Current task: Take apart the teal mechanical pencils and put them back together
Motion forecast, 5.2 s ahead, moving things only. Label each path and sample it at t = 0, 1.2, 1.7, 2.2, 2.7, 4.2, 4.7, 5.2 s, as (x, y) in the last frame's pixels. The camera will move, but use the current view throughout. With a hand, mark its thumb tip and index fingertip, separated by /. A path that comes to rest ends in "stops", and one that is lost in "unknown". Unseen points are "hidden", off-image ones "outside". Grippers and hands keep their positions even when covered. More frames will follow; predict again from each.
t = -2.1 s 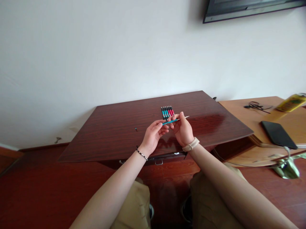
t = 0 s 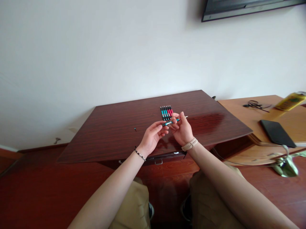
teal mechanical pencil body: (173, 122) (166, 123) (172, 122) (174, 123) stops
left hand: (163, 127)/(165, 123) (160, 123)/(161, 121) (164, 128)/(162, 124) (163, 129)/(163, 128) (165, 128)/(165, 131) (163, 129)/(162, 130) stops
right hand: (181, 110)/(175, 116) (174, 115)/(166, 116) (178, 113)/(166, 119) (181, 110)/(169, 119) (182, 110)/(173, 116) stops

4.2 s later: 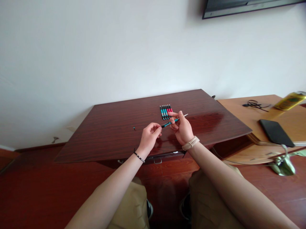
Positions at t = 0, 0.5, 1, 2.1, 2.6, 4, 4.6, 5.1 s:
small teal and black pencil cap: (134, 128) (134, 128) (134, 128) (134, 128) (135, 129) (158, 126) stops
left hand: (162, 128)/(161, 129) (162, 127)/(160, 129) (162, 127)/(161, 128) (132, 130)/(135, 124) (134, 130)/(137, 129) (159, 128)/(158, 127) (161, 129)/(158, 128) (159, 127)/(158, 127)
right hand: (180, 110)/(170, 114) (180, 110)/(170, 114) (180, 110)/(171, 113) (181, 109)/(173, 113) (178, 113)/(176, 110) (178, 110)/(170, 113) stops

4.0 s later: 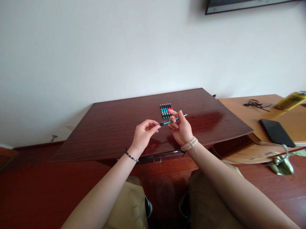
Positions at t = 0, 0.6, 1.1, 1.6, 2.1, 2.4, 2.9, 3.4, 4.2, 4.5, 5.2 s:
left hand: (160, 127)/(158, 126) (161, 128)/(158, 126) (159, 126)/(158, 126) (159, 126)/(158, 127) (160, 126)/(160, 132) (160, 127)/(160, 131) (160, 127)/(159, 130) (159, 126)/(159, 133) (160, 127)/(159, 131) (160, 127)/(159, 130) (159, 126)/(157, 128)

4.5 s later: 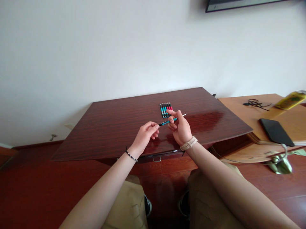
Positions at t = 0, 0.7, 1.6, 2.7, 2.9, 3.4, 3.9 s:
teal mechanical pencil body: (172, 121) (170, 120) (168, 118) (164, 121) stops
left hand: (159, 127)/(159, 129) (158, 125)/(156, 127) (155, 124)/(155, 124) (157, 124)/(162, 119) (156, 124)/(162, 120) (150, 121)/(159, 118) (158, 127)/(159, 126)
right hand: (178, 109)/(168, 112) (177, 108)/(168, 111) (174, 107)/(166, 110) (171, 110)/(165, 109) (170, 110)/(165, 109) (169, 110)/(161, 109) (166, 110)/(156, 113)

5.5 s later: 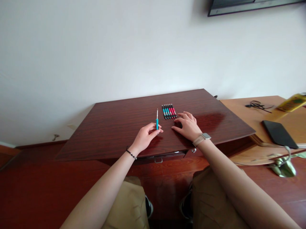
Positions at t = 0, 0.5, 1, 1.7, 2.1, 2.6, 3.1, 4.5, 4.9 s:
black pencil grip section: (188, 121) (188, 121) (188, 121) (188, 121) (188, 121) (188, 121) (188, 121) (188, 121) (180, 115)
right hand: (173, 127)/(175, 123) (175, 125)/(174, 123) (174, 124)/(173, 125) (176, 116)/(175, 114) (173, 118)/(173, 117) (173, 119)/(172, 119) (170, 123)/(169, 122) (180, 126)/(179, 116) (176, 119)/(177, 112)

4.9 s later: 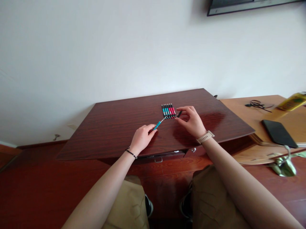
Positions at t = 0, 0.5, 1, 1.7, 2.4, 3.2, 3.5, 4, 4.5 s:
black pencil grip section: (179, 114) (177, 116) (175, 116) (175, 117) (171, 120) stops
right hand: (176, 119)/(177, 111) (175, 116)/(177, 119) (176, 117)/(176, 114) (175, 119)/(174, 113) (172, 123)/(170, 116) (170, 124)/(169, 118) stops

